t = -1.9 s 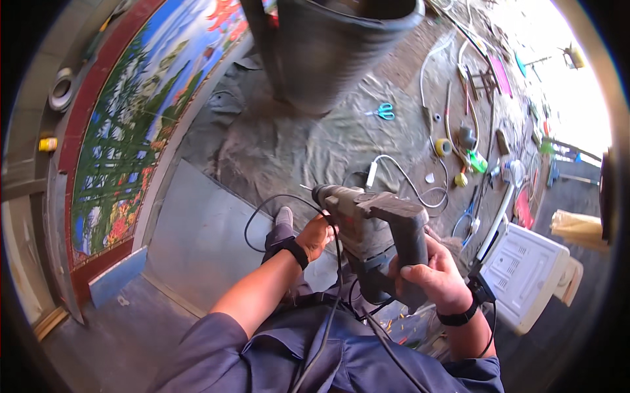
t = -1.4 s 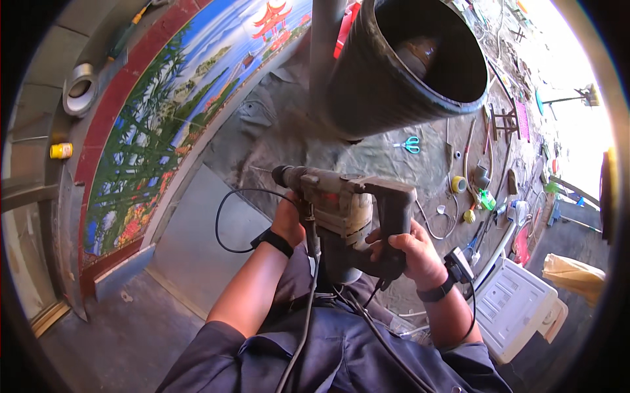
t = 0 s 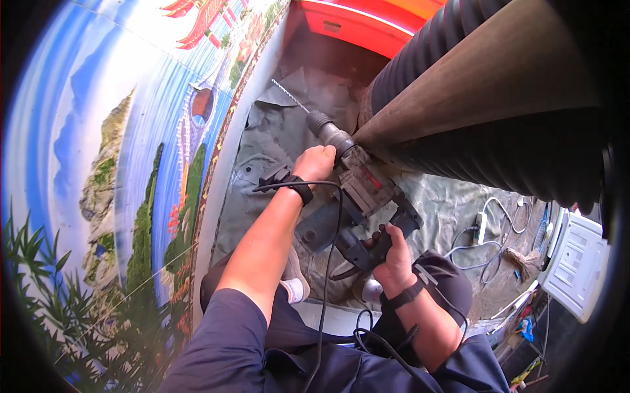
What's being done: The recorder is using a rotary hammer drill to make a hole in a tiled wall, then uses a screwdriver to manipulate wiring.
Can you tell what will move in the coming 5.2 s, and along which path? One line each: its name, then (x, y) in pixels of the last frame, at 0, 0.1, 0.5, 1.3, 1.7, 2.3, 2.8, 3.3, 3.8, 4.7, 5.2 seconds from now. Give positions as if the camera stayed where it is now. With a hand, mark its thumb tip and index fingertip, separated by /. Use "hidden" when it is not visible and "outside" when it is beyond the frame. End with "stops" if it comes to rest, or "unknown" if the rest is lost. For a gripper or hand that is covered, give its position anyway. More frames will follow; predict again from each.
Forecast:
grey and blue rotary hammer drill: (359, 189) (356, 184) (350, 176) (355, 178) (356, 177) (354, 179) (353, 178) (351, 176) stops
left hand: (329, 147)/(327, 159) (325, 144)/(324, 156) (322, 138)/(320, 147) (328, 138)/(324, 146) (328, 136)/(323, 146) (327, 139)/(322, 147) (326, 140)/(320, 147) (322, 137)/(318, 144) (331, 144)/(320, 148) (338, 145)/(317, 148) (338, 145)/(318, 149)
right hand: (389, 227)/(384, 229) (384, 221)/(380, 223) (376, 212)/(370, 215) (379, 203)/(376, 208) (377, 204)/(374, 207) (373, 205)/(371, 207) (371, 205)/(374, 205) (372, 203)/(374, 206) (369, 204)/(371, 206) stops

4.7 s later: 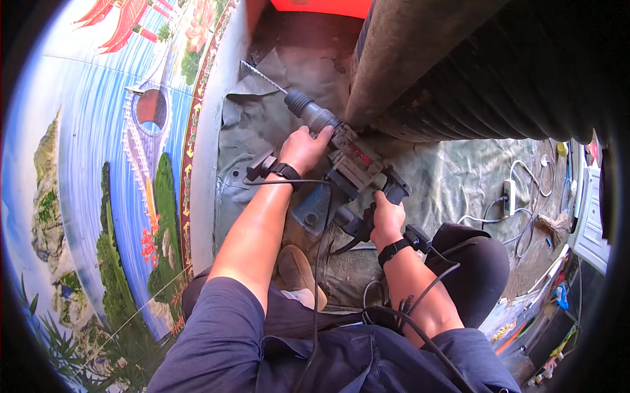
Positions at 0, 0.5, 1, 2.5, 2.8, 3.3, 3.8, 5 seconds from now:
left hand: (330, 129)/(308, 138) (330, 130)/(310, 139) (326, 140)/(312, 137) (305, 164)/(297, 155) (308, 165)/(298, 155) stops

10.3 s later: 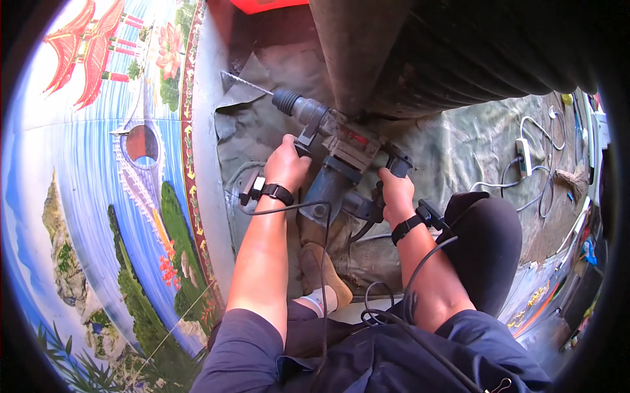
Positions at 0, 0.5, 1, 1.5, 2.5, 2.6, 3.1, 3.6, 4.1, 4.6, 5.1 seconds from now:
grey and blue rotary hammer drill: (346, 150) (348, 150) (342, 151) (345, 155) (343, 150) (342, 150) (343, 151) (340, 150) (337, 149) (336, 146) (334, 145)
left hand: (305, 158)/(294, 146) (304, 160)/(294, 147) (304, 157)/(294, 144) (307, 163)/(296, 149) (302, 157)/(292, 144) (302, 158)/(292, 145) (301, 158)/(292, 145) (299, 157)/(290, 144) (295, 155)/(287, 142) (294, 153)/(286, 139) (287, 161)/(276, 147)
right hand: (380, 171)/(382, 172) (382, 172)/(385, 172) (381, 173)/(383, 173) (382, 177)/(386, 177) (377, 172)/(380, 173) (376, 173)/(380, 174) (377, 172)/(382, 174) (374, 173)/(377, 173) (371, 169)/(373, 171) stops

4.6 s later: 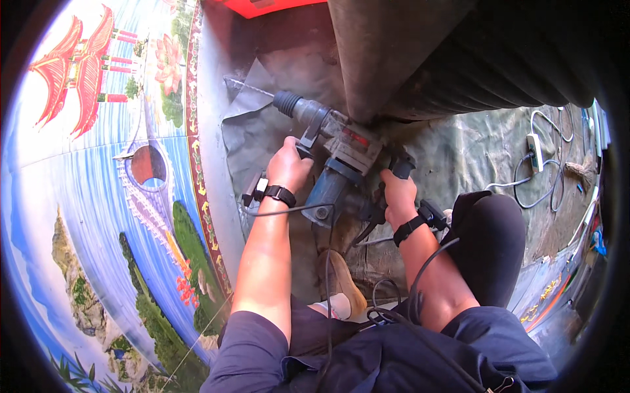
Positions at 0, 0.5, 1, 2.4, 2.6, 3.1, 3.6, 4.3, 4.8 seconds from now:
grey and blue rotary hammer drill: (348, 150) (345, 149) (345, 149) (338, 148) (336, 148) (335, 150) (335, 149) (322, 136) (329, 134)
left hand: (305, 160)/(295, 146) (298, 168)/(286, 154) (290, 186)/(279, 183) (281, 186)/(272, 182) (279, 186)/(270, 182) (277, 185)/(268, 181) (276, 184)/(268, 179) (266, 177)/(257, 173) (274, 176)/(266, 171)
right hand: (382, 172)/(385, 173) (380, 171)/(383, 171) (380, 170)/(383, 169) (372, 170)/(375, 167) (371, 169)/(374, 167) (369, 171)/(371, 168) (368, 170)/(370, 168) (355, 160)/(358, 165) (362, 158)/(363, 159)

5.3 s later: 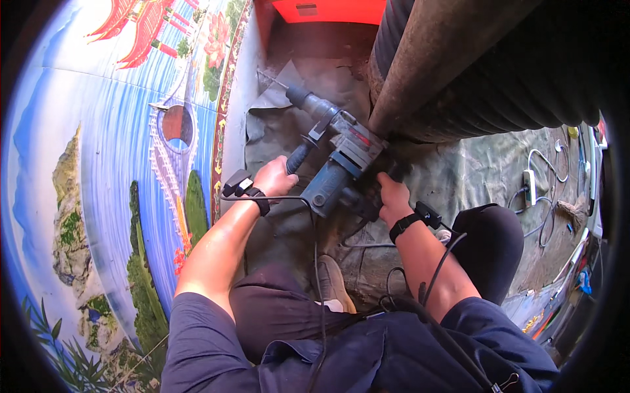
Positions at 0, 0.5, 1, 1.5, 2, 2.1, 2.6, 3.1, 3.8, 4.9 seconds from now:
grey and blue rotary hammer drill: (351, 150) (359, 156) (365, 158) (366, 161) (368, 160) (368, 160) (373, 165) (388, 190) (423, 251) hidden
left hand: (293, 177)/(286, 171) (300, 184)/(292, 178) (305, 187)/(297, 181) (307, 189)/(300, 182) (310, 190)/(302, 183) (311, 190)/(302, 183) (317, 193)/(308, 186) (330, 220)/(320, 213) (339, 317)/(319, 308) unknown
right hand: (379, 174)/(378, 173) (386, 179)/(386, 177) (391, 182)/(391, 182) (393, 186)/(393, 184) (396, 187)/(395, 187) (397, 186)/(396, 187) (400, 189)/(398, 189) (412, 211)/(413, 217) (462, 257)/(451, 269) unknown

